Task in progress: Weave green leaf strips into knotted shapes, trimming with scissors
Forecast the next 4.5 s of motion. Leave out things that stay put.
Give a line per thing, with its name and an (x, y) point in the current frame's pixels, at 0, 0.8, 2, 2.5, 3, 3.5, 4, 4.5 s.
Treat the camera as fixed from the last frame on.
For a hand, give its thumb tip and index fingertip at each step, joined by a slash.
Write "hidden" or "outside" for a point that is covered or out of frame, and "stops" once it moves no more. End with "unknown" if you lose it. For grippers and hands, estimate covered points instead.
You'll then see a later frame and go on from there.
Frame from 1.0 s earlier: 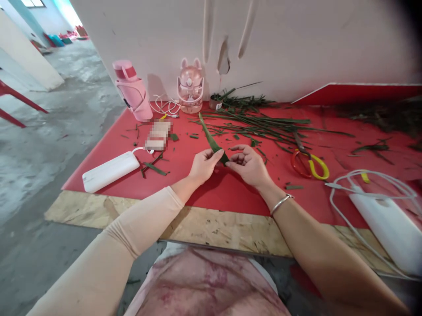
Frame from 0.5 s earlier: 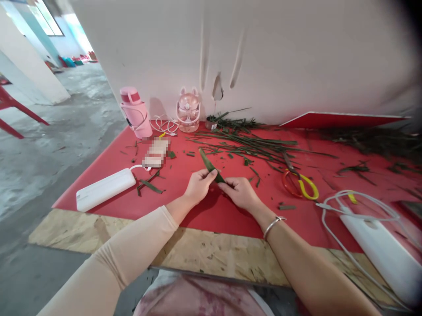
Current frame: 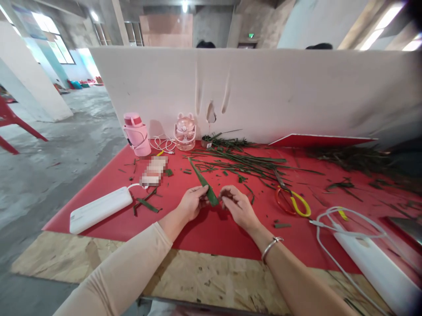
long green leaf: (208, 191) (216, 188) (213, 197) (211, 195) (215, 195) (218, 197) (213, 183) (212, 192)
left hand: (211, 187)/(209, 194) (216, 192)/(219, 200) (216, 190)/(214, 194) (214, 191)/(216, 192) (216, 189)/(216, 189) (215, 191)/(220, 187) (217, 188)/(221, 190) (213, 185)/(213, 187)
right hand: (224, 197)/(217, 196) (219, 195)/(218, 196) (215, 205)/(219, 212) (214, 205)/(217, 212) (215, 202)/(219, 212) (220, 199)/(223, 211) (226, 187)/(224, 199) (215, 200)/(224, 210)

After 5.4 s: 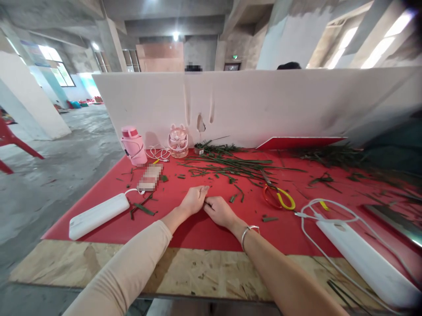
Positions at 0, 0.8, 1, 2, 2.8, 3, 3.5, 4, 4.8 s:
long green leaf: (206, 201) (211, 187) (213, 191) (197, 191) (200, 193) (205, 194) (211, 195) (211, 194) (208, 190)
left hand: (209, 186)/(206, 198) (208, 191)/(206, 185) (208, 191)/(211, 191) (195, 181)/(200, 180) (193, 179)/(204, 181) (201, 183)/(210, 187) (211, 196)/(212, 199) (211, 197)/(211, 203) (210, 192)/(210, 193)
right hand: (207, 205)/(205, 212) (221, 191)/(220, 177) (219, 187)/(217, 185) (210, 196)/(212, 199) (203, 204)/(204, 202) (209, 197)/(209, 194) (211, 194)/(212, 199) (213, 196)/(212, 200) (211, 193)/(210, 195)

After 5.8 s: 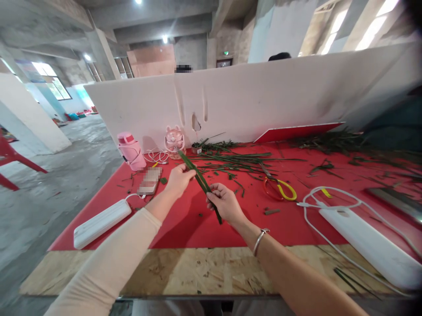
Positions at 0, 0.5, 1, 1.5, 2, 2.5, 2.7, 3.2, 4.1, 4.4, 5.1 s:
long green leaf: (203, 183) (213, 184) (209, 195) (209, 196) (209, 196) (207, 194) (209, 197) (210, 195) (209, 198) (210, 196) (199, 189)
left hand: (197, 173)/(197, 170) (191, 157)/(192, 164) (209, 194)/(209, 199) (208, 195)/(211, 194) (207, 195)/(209, 197) (207, 194)/(210, 191) (208, 197)/(210, 197) (207, 197)/(211, 194) (206, 198)/(206, 200) (208, 197)/(208, 198) (201, 189)/(200, 187)
right hand: (207, 193)/(209, 191) (213, 186)/(214, 190) (208, 192)/(210, 194) (210, 196)/(210, 200) (209, 194)/(208, 198) (208, 191)/(209, 195) (211, 195)/(213, 201) (212, 197)/(211, 203) (211, 195)/(214, 202) (211, 193)/(210, 196) (201, 198)/(202, 199)

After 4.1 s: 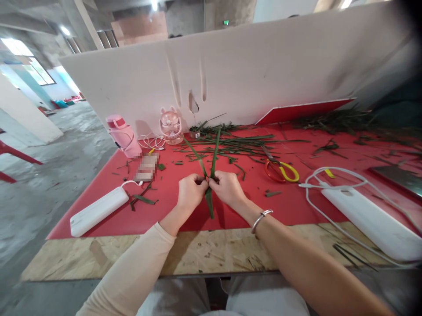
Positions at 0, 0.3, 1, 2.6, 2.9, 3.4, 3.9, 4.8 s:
long green leaf: (208, 182) (210, 181) (198, 174) (213, 173) (209, 174) (211, 180) (209, 179) (209, 175)
left hand: (205, 182)/(206, 184) (207, 181)/(207, 182) (200, 173)/(199, 172) (212, 170)/(212, 172) (208, 171)/(209, 171) (213, 179)/(211, 181) (211, 177)/(209, 178) (212, 177)/(214, 176)
right hand: (211, 179)/(214, 186) (211, 177)/(209, 180) (200, 183)/(201, 184) (216, 176)/(213, 181) (212, 179)/(210, 187) (212, 172)/(211, 176) stops

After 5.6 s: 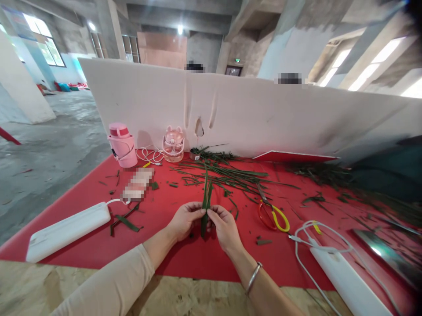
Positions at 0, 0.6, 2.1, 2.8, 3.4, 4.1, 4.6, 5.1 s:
long green leaf: (206, 206) (202, 205) (199, 200) (199, 203) (203, 205) (210, 204) (223, 206) (206, 211)
left hand: (206, 211)/(207, 209) (204, 207)/(205, 209) (199, 203)/(201, 206) (200, 206)/(200, 206) (204, 212)/(203, 211) (206, 216)/(208, 212) (194, 197)/(193, 192) (207, 210)/(204, 207)
right hand: (208, 209)/(208, 213) (205, 207)/(206, 212) (202, 190)/(203, 194) (208, 195)/(209, 202) (204, 208)/(203, 212) (210, 202)/(211, 210) (225, 196)/(225, 203) (217, 199)/(215, 204)

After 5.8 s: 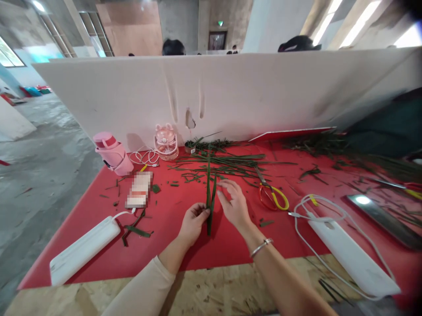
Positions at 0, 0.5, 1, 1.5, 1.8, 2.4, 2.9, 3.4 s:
long green leaf: (210, 204) (210, 202) (201, 201) (201, 202) (202, 203) (202, 201) stops
left hand: (212, 210)/(209, 209) (213, 210)/(210, 211) (206, 204)/(206, 201) (205, 204)/(205, 202) (205, 206)/(207, 204) (206, 208)/(206, 206) (206, 208)/(205, 205) (203, 205)/(203, 205)
right hand: (219, 191)/(216, 184) (215, 181)/(208, 182) (207, 190)/(207, 192) (206, 206)/(203, 206) (208, 207)/(206, 206) (208, 208)/(204, 207) (208, 211)/(201, 209) (206, 212)/(199, 212)

